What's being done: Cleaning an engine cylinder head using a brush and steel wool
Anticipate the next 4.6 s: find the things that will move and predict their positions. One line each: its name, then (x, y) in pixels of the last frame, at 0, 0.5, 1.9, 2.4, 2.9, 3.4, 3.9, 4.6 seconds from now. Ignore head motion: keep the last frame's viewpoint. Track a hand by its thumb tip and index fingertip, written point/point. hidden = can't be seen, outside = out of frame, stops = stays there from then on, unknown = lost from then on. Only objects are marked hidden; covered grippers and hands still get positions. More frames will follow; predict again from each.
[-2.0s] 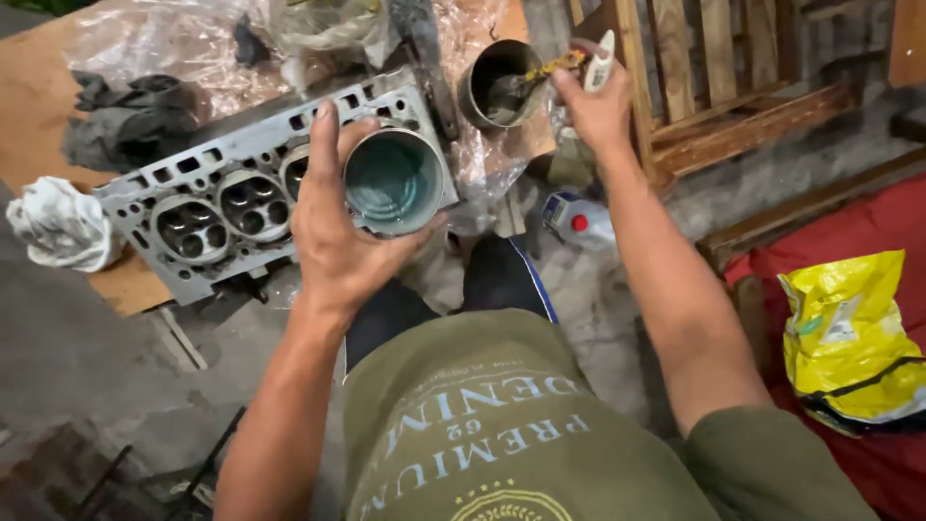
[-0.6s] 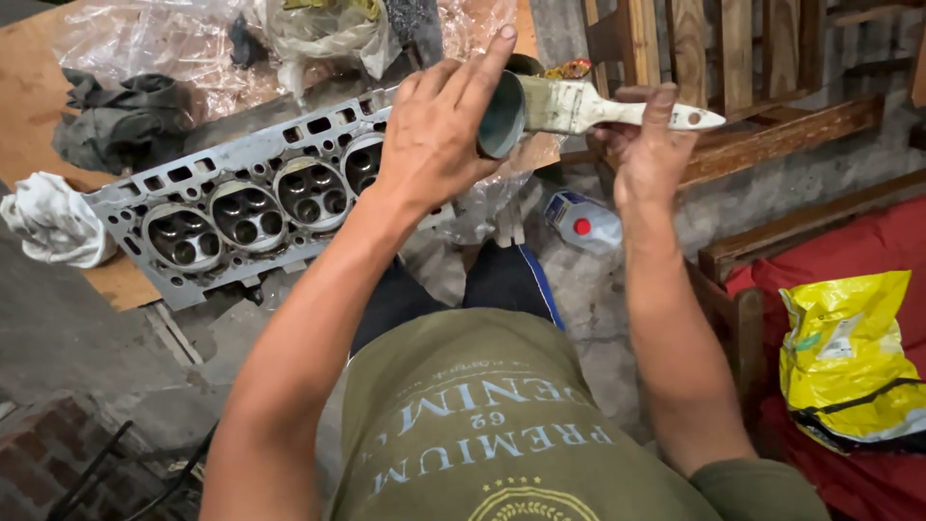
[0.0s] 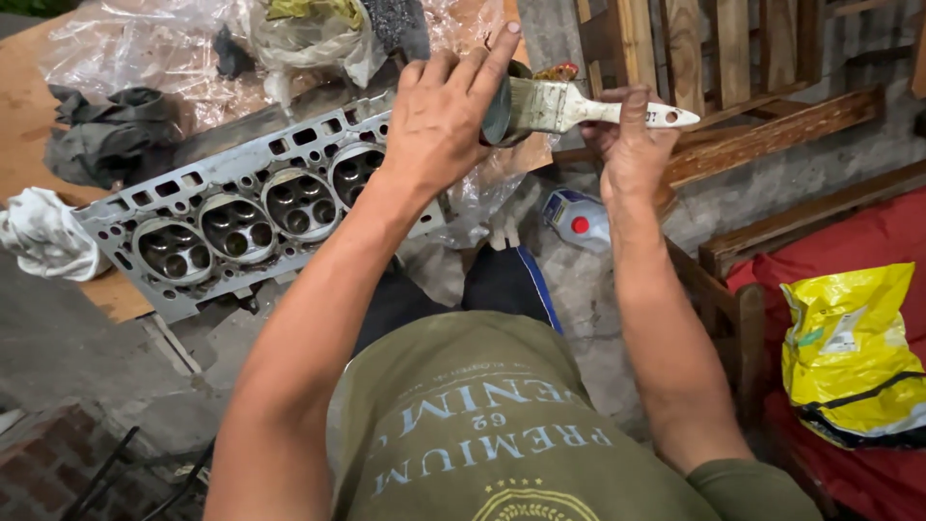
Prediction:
metal can of blue-green liquid: (489, 110) (490, 110) (175, 297) (106, 389) (62, 412) (88, 430) (0, 429) outside
wide white-handled paintbrush: (587, 110) (586, 110) (573, 117) (395, 223) (372, 211) (364, 194) (323, 236) (292, 252)
left hand: (478, 130)/(508, 29) (462, 109)/(523, 33) (273, 280)/(22, 292) (185, 378)/outside (143, 401)/outside (165, 410)/outside (86, 426)/outside (45, 431)/outside
right hand: (635, 91)/(619, 96) (635, 90)/(610, 103) (621, 91)/(591, 109) (398, 223)/(396, 217) (364, 210)/(362, 207) (355, 192)/(351, 190) (313, 235)/(318, 234) (287, 248)/(285, 244)

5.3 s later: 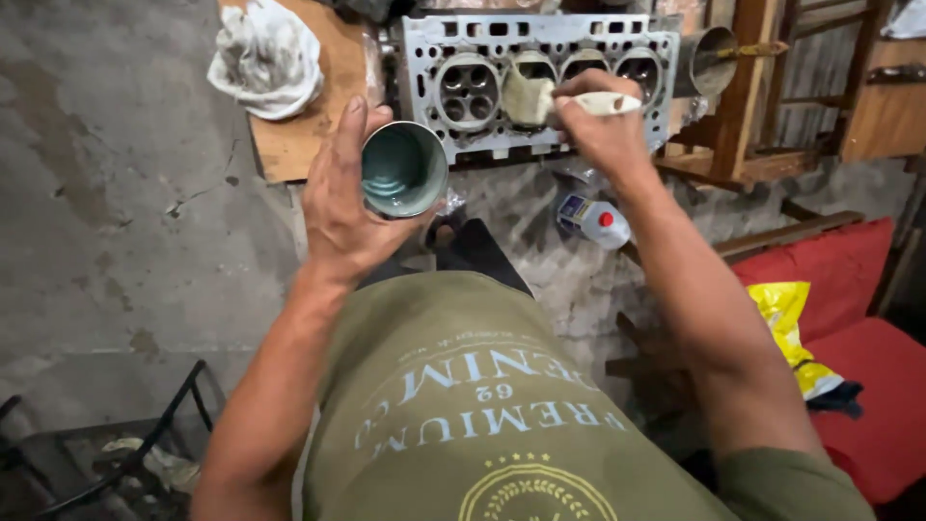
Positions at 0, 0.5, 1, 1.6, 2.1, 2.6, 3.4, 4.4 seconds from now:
metal can of blue-green liquid: (402, 169) (397, 180) (388, 185) (365, 199) (366, 206) (376, 205) (357, 202) (361, 184)
wide white-handled paintbrush: (564, 101) (559, 76) (551, 77) (501, 84) (512, 82) (516, 69) (518, 93) (501, 91)
left hand: (446, 190)/(355, 108) (444, 204)/(349, 122) (435, 206)/(337, 130) (415, 215)/(309, 155) (414, 213)/(313, 160) (420, 222)/(319, 155) (409, 223)/(297, 152) (413, 209)/(303, 127)
right hand: (557, 104)/(553, 98) (564, 79)/(557, 72) (555, 83)/(552, 77) (500, 89)/(499, 80) (515, 84)/(510, 86) (518, 65)/(507, 63) (534, 98)/(515, 97) (497, 101)/(488, 98)

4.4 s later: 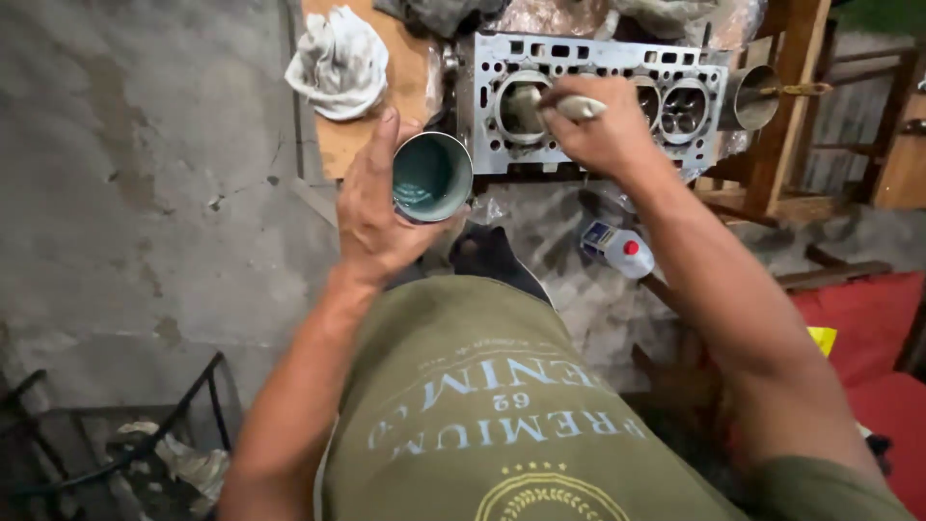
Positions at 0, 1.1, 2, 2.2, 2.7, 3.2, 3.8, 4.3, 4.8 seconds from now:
metal can of blue-green liquid: (430, 177) (430, 176) (447, 176) (453, 177) (438, 175) (448, 173) (443, 177) (449, 168) (435, 170)
wide white-handled paintbrush: (556, 106) (571, 84) (563, 119) (562, 118) (544, 101) (552, 91) (600, 82) (603, 110) (548, 82)
left hand: (472, 206)/(387, 118) (472, 203)/(390, 120) (483, 206)/(409, 118) (488, 207)/(419, 119) (477, 206)/(393, 118) (482, 189)/(409, 115) (478, 200)/(402, 118) (484, 197)/(414, 109) (474, 197)/(397, 112)
right hand: (550, 115)/(542, 112) (566, 90)/(562, 78) (559, 118)/(557, 115) (559, 122)/(559, 114) (543, 101)/(540, 93) (552, 93)/(547, 87) (607, 77)/(599, 77) (603, 111)/(602, 106) (546, 79)/(557, 78)

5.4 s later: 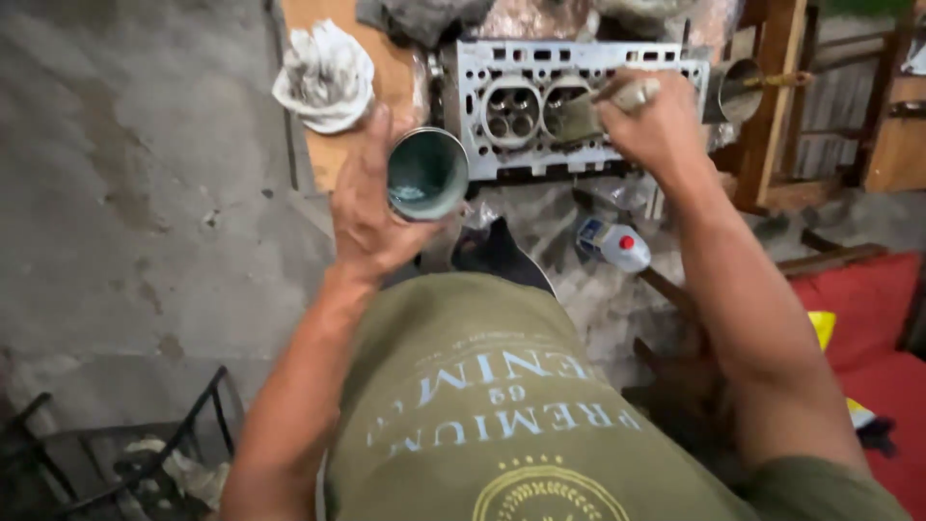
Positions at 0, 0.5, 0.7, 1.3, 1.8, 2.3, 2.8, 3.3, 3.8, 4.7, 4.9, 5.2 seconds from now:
metal can of blue-green liquid: (425, 174) (477, 175) (506, 179) (573, 189) (577, 174) (545, 140) (534, 133) (571, 138) (647, 164) (685, 168) (676, 153) (670, 145)
wide white-handled paintbrush: (603, 107) (631, 87) (626, 98) (668, 89) (659, 97) (652, 90) (636, 89) (709, 101) (729, 118) (787, 98) (787, 108) (793, 100)
left hand: (464, 204)/(379, 119) (515, 201)/(437, 120) (543, 205)/(465, 127) (602, 201)/(541, 151) (602, 193)/(545, 131) (576, 164)/(513, 85) (568, 164)/(506, 75) (601, 164)/(540, 84) (670, 177)/(626, 126) (702, 186)/(670, 128) (691, 173)/(665, 107) (683, 173)/(666, 91)
right hand: (610, 108)/(596, 104) (611, 79)/(607, 77) (594, 93)/(594, 89) (626, 75)/(635, 70) (612, 94)/(610, 90) (611, 92)/(604, 92) (598, 97)/(593, 99) (671, 106)/(669, 104) (670, 118)/(663, 115) (721, 85)/(717, 82) (711, 99)/(709, 102) (733, 93)/(726, 95)

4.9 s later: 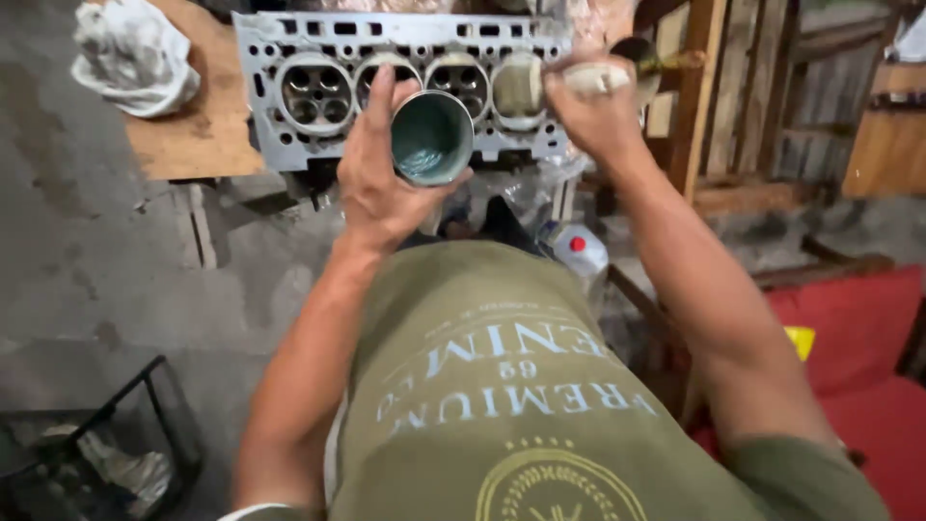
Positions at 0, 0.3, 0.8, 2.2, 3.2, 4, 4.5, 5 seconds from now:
metal can of blue-green liquid: (430, 137) (433, 128) (460, 119) (499, 112) (524, 121) (585, 110) (643, 87) (637, 87)
wide white-handled paintbrush: (557, 81) (566, 78) (556, 67) (701, 123) (650, 83) (638, 55) stops
narrow brush with worn yellow-red handle: (671, 62) (671, 62) (671, 62) (671, 62) (671, 62) (734, 105) (714, 107) (713, 111)
left hand: (474, 163)/(380, 76) (471, 164)/(394, 58) (496, 148)/(423, 53) (532, 138)/(452, 56) (554, 143)/(484, 64) (609, 145)/(566, 46) (646, 133)/(668, 25) (627, 103)/(676, 27)
right hand: (545, 77)/(543, 80) (569, 68)/(562, 72) (562, 67)/(551, 59) (716, 127)/(713, 122) (685, 76)/(699, 62) (783, 100)/(786, 107) (747, 103)/(733, 111) (747, 108)/(741, 116)

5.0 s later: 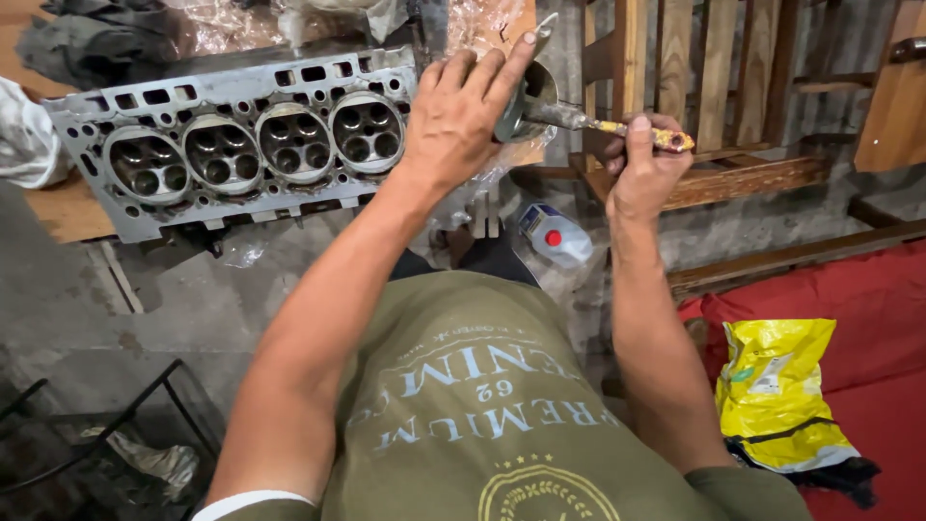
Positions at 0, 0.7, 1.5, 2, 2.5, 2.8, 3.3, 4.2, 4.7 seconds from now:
metal can of blue-green liquid: (501, 110) (501, 98) (496, 101) (388, 133) (111, 218) (61, 242) (50, 236) (121, 278) (92, 287)
narrow brush with worn yellow-red handle: (600, 124) (596, 124) (604, 125) (621, 123) (472, 153) (367, 162) (343, 157) (365, 171) (356, 144)
left hand: (503, 124)/(521, 42) (494, 108)/(547, 52) (464, 102)/(526, 40) (435, 173)/(328, 85) (197, 235)/outside (152, 255)/outside (139, 253)/outside (204, 279)/(7, 256) (176, 293)/outside
right hand: (641, 118)/(640, 125) (629, 116)/(623, 120) (647, 122)/(649, 127) (659, 107)/(652, 125) (506, 142)/(511, 145) (381, 152)/(379, 160) (367, 150)/(363, 149) (384, 159)/(378, 156) (368, 128)/(378, 142)

